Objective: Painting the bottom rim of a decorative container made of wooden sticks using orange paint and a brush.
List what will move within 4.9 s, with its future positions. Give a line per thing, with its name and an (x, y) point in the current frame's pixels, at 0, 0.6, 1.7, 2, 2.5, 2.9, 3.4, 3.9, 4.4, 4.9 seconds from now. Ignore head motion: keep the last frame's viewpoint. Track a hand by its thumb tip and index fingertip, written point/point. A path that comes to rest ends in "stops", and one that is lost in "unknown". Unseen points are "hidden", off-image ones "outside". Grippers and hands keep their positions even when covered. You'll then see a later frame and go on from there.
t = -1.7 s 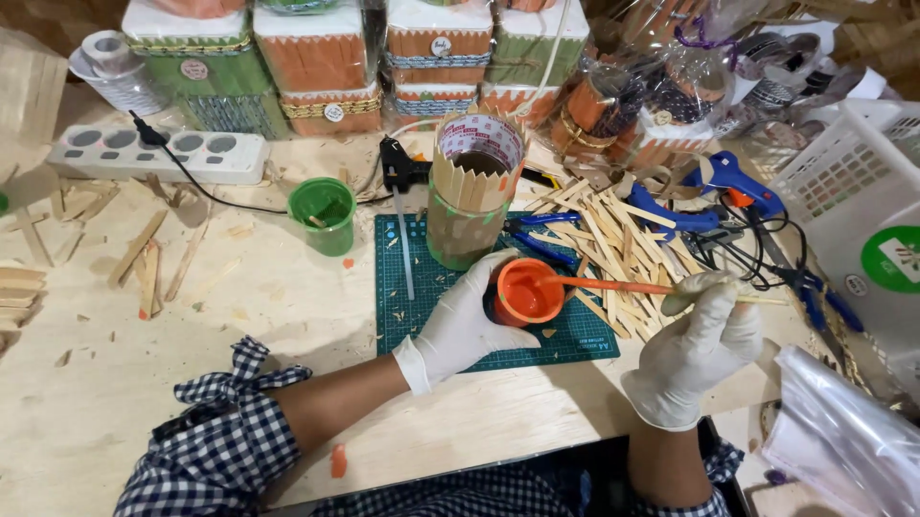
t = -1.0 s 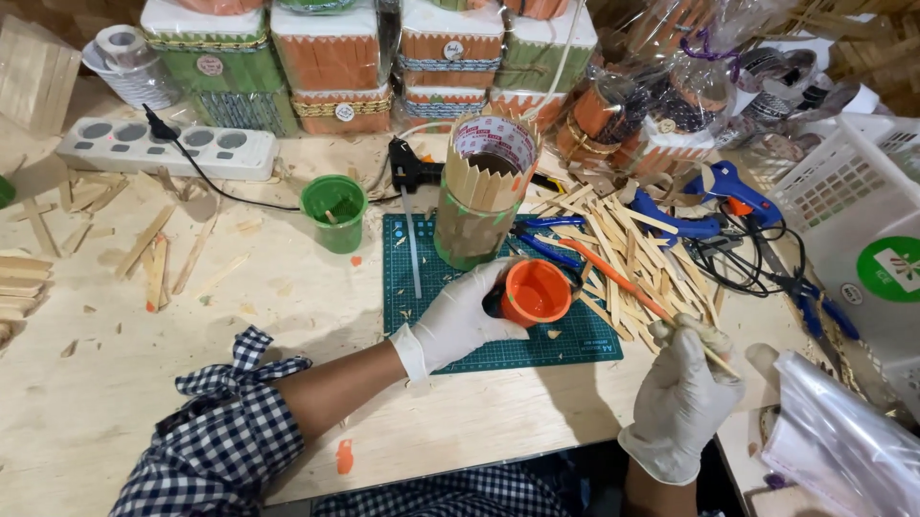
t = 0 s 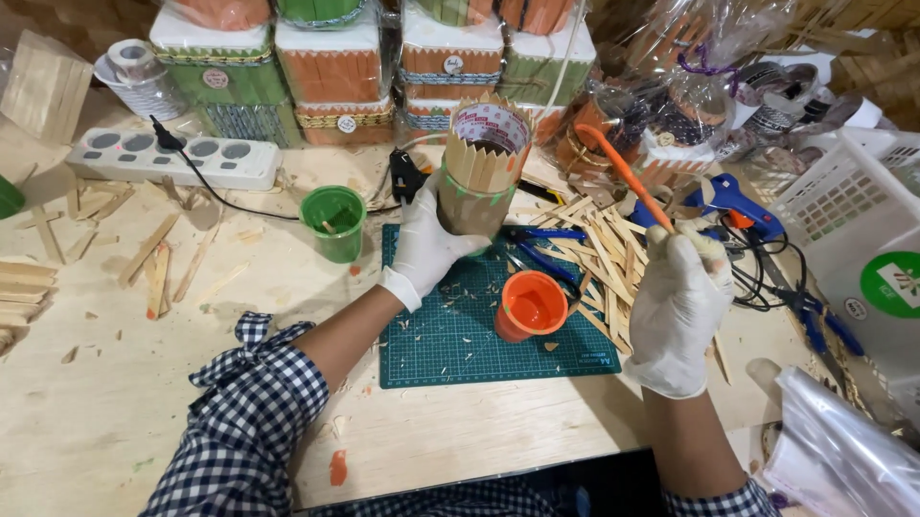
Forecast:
orange-stained paintbrush: (647, 198) (603, 232) (586, 232) (586, 226) (586, 239) (583, 231) (585, 238) (585, 225) (595, 227) (587, 226)
right hand: (678, 241)/(690, 236) (629, 262)/(635, 249) (598, 253)/(610, 252) (604, 252)/(614, 249) (600, 259)/(610, 251) (595, 251)/(604, 244) (601, 255)/(607, 249) (601, 248)/(609, 242) (606, 253)/(619, 248) (595, 249)/(610, 245)

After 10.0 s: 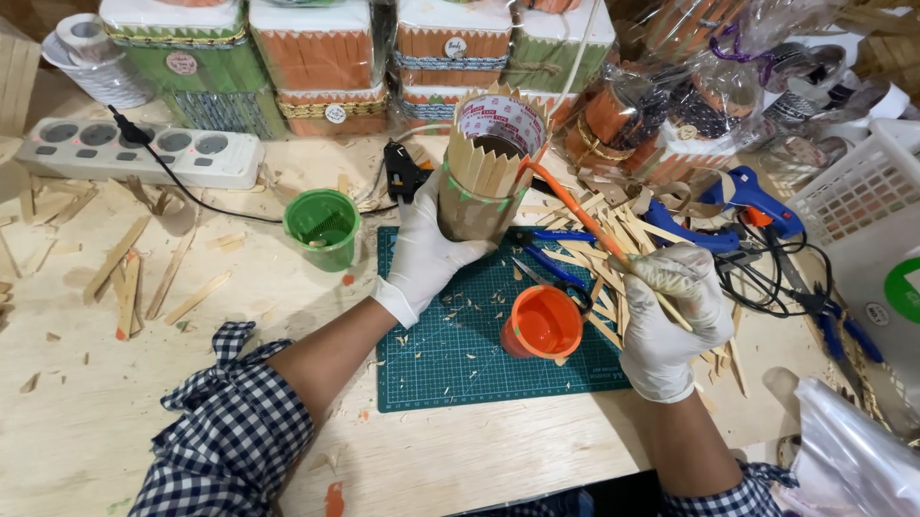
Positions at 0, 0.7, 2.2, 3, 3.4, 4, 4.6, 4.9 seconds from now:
orange-stained paintbrush: (611, 246) (612, 249) (618, 267) (604, 260) (603, 257) (609, 253) stops
right hand: (625, 270)/(640, 264) (625, 270)/(638, 265) (629, 280)/(630, 281) (614, 272)/(617, 272) (613, 268)/(614, 265) (615, 271)/(621, 267) (639, 279)/(642, 275) (628, 271)/(631, 270)

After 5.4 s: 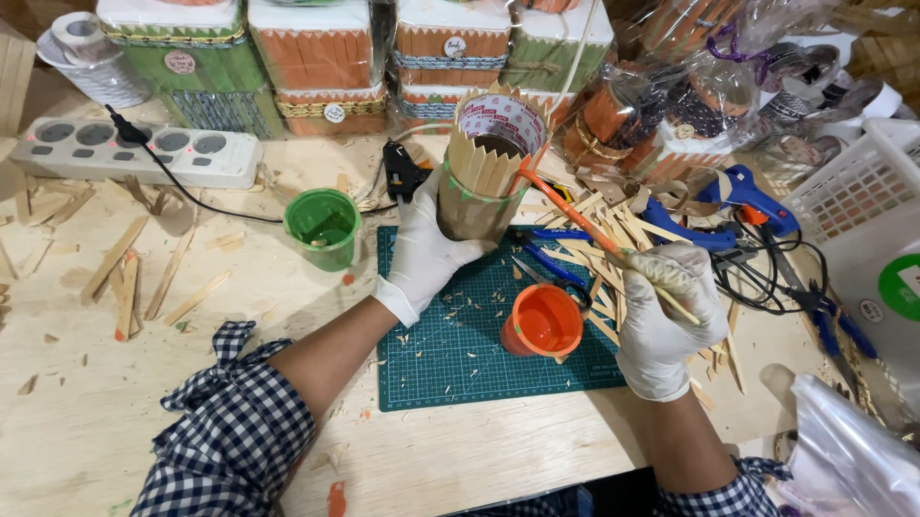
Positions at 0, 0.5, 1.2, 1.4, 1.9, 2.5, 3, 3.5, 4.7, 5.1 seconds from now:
orange-stained paintbrush: (611, 246) (611, 255) (609, 249) (609, 248) (612, 241) (624, 258) (611, 267) (605, 263) stops
left hand: (502, 240)/(459, 161) (515, 238)/(466, 166) (512, 239)/(462, 166) (509, 240)/(461, 167) (508, 240)/(461, 168) (515, 241)/(469, 168) (514, 243)/(473, 167) (512, 243)/(477, 171) (509, 244)/(473, 170) (511, 242)/(469, 168)
right hand: (631, 267)/(638, 262) (619, 266)/(625, 265) (624, 263)/(629, 260) (624, 263)/(630, 259) (629, 263)/(638, 256) (640, 274)/(644, 271) (624, 278)/(627, 279) (615, 270)/(619, 275) stops

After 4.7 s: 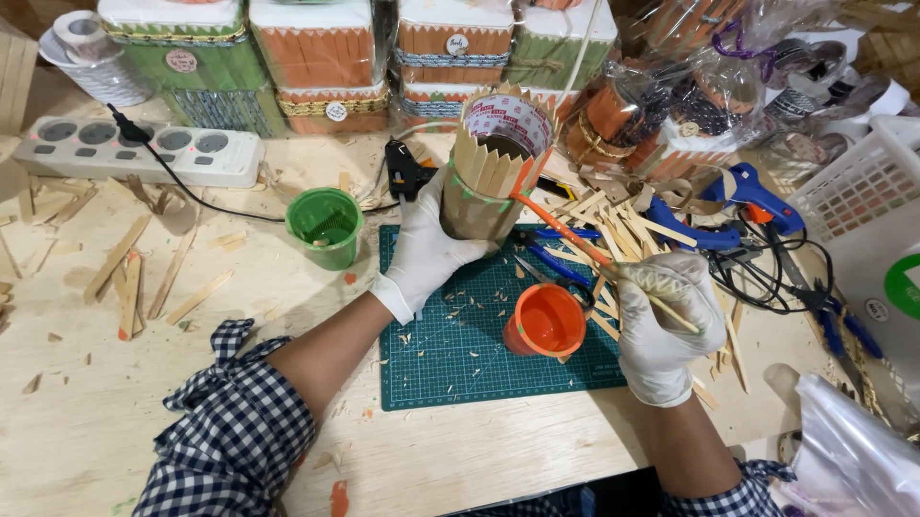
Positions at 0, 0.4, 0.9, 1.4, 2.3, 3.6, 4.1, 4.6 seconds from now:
orange-stained paintbrush: (605, 261) (608, 262) (610, 263) (616, 259) stops
right hand: (616, 269)/(620, 272) (618, 270)/(623, 273) (619, 270)/(621, 274) (627, 271)/(633, 273) (636, 270)/(640, 270) (628, 266)/(634, 269) stops

